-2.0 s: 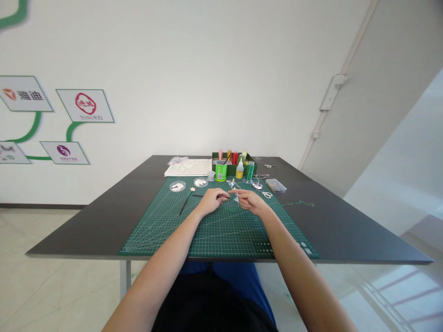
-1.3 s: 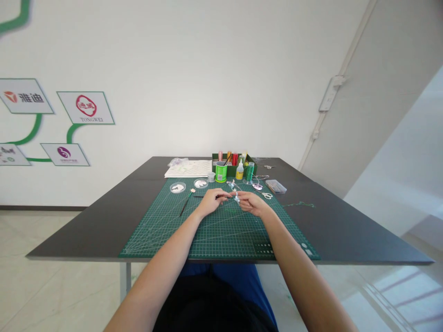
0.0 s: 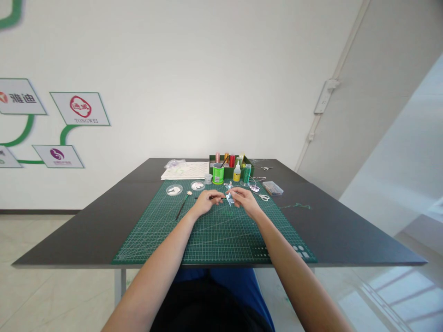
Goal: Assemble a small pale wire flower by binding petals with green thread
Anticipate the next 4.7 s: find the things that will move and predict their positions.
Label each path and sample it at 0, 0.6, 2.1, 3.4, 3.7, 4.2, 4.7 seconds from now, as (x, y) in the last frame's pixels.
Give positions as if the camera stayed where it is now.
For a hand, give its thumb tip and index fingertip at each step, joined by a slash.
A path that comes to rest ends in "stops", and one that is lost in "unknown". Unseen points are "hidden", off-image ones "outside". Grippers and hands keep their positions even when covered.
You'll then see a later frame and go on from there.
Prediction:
pale wire flower on dark stem: (228, 198) (229, 199) (226, 191) stops
thin green binding thread: hidden hidden (224, 200) (222, 199) (227, 208) stops
left hand: (222, 200)/(225, 199) (222, 200)/(226, 199) (217, 193)/(221, 191) (217, 193)/(222, 189) (217, 193)/(222, 189) (216, 193)/(221, 189) (214, 194)/(219, 192)
right hand: (230, 192)/(228, 194) (230, 194)/(230, 196) (227, 197)/(224, 203) (223, 201)/(217, 195) (225, 197)/(219, 196) (226, 198)/(220, 196) (226, 201)/(219, 201)

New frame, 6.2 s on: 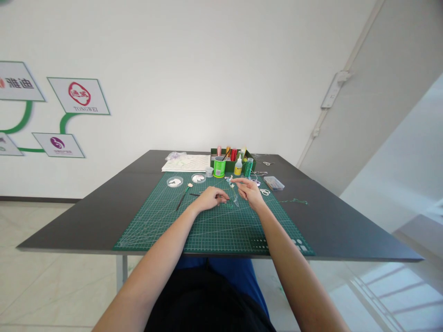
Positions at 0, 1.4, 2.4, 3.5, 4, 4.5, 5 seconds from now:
pale wire flower on dark stem: (234, 199) (236, 195) (231, 185) (227, 180) (225, 181) stops
thin green binding thread: (231, 192) (231, 190) (227, 191) (224, 194) stops
left hand: (225, 200)/(230, 201) (228, 196)/(230, 196) (223, 188)/(225, 186) (217, 186)/(221, 183) (215, 185)/(220, 183) stops
right hand: (236, 183)/(231, 182) (234, 187)/(229, 187) (230, 192)/(225, 192) (229, 196)/(223, 197) stops

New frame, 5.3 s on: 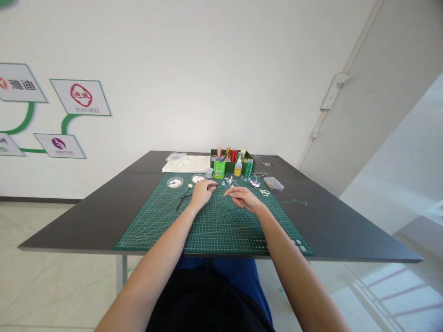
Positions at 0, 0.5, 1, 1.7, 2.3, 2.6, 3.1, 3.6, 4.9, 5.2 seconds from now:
pale wire flower on dark stem: (224, 184) (226, 187) (228, 193) (226, 191) (225, 188) (225, 188) (230, 199) (233, 198) (232, 191) (233, 190)
thin green binding thread: (224, 196) (227, 199) (229, 204) (229, 205) (223, 197) (222, 198) (227, 195) (229, 197) stops
left hand: (214, 188)/(219, 185) (216, 190)/(221, 189) (217, 192)/(223, 193) (216, 191)/(222, 192) (215, 190)/(220, 189) (215, 190)/(220, 190) (220, 197)/(226, 199) (224, 198)/(228, 197) (223, 193)/(228, 191) (223, 193)/(228, 191)
right hand: (229, 194)/(225, 196) (230, 193)/(224, 192) (230, 191)/(223, 189) (230, 191)/(223, 189) (228, 198)/(221, 198) (229, 197)/(222, 199) (232, 189)/(226, 187) (234, 188)/(227, 186) (232, 195)/(227, 192) (233, 194)/(228, 191)

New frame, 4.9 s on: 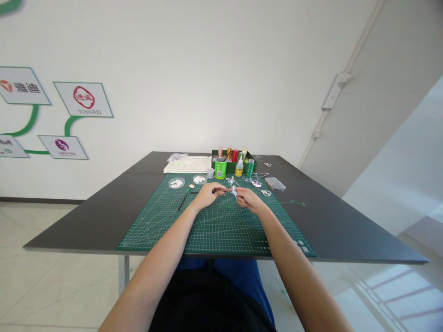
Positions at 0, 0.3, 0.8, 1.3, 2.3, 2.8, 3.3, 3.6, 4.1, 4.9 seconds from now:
pale wire flower on dark stem: (233, 191) (234, 191) (233, 186) (231, 183) (220, 173) (222, 175) (230, 181) (232, 183) (230, 181) (228, 181)
thin green binding thread: (230, 198) (230, 198) (232, 191) (230, 189) (226, 187) (227, 189) (226, 189) (227, 191) (224, 192) (221, 189)
left hand: (224, 193)/(229, 191) (225, 193)/(229, 191) (224, 189)/(227, 188) (223, 188)/(225, 184) (215, 181)/(216, 175) (217, 183)/(219, 178) (221, 186)/(225, 183) (222, 188)/(225, 185) (221, 187)/(224, 183) (218, 186)/(222, 183)
right hand: (234, 195)/(228, 193) (235, 194)/(230, 192) (238, 188)/(237, 187) (239, 189)/(238, 188) (240, 191)/(238, 187) (239, 190)/(238, 181) (229, 195)/(225, 186) (226, 197)/(222, 191) (226, 194)/(224, 196) (228, 192)/(222, 189)

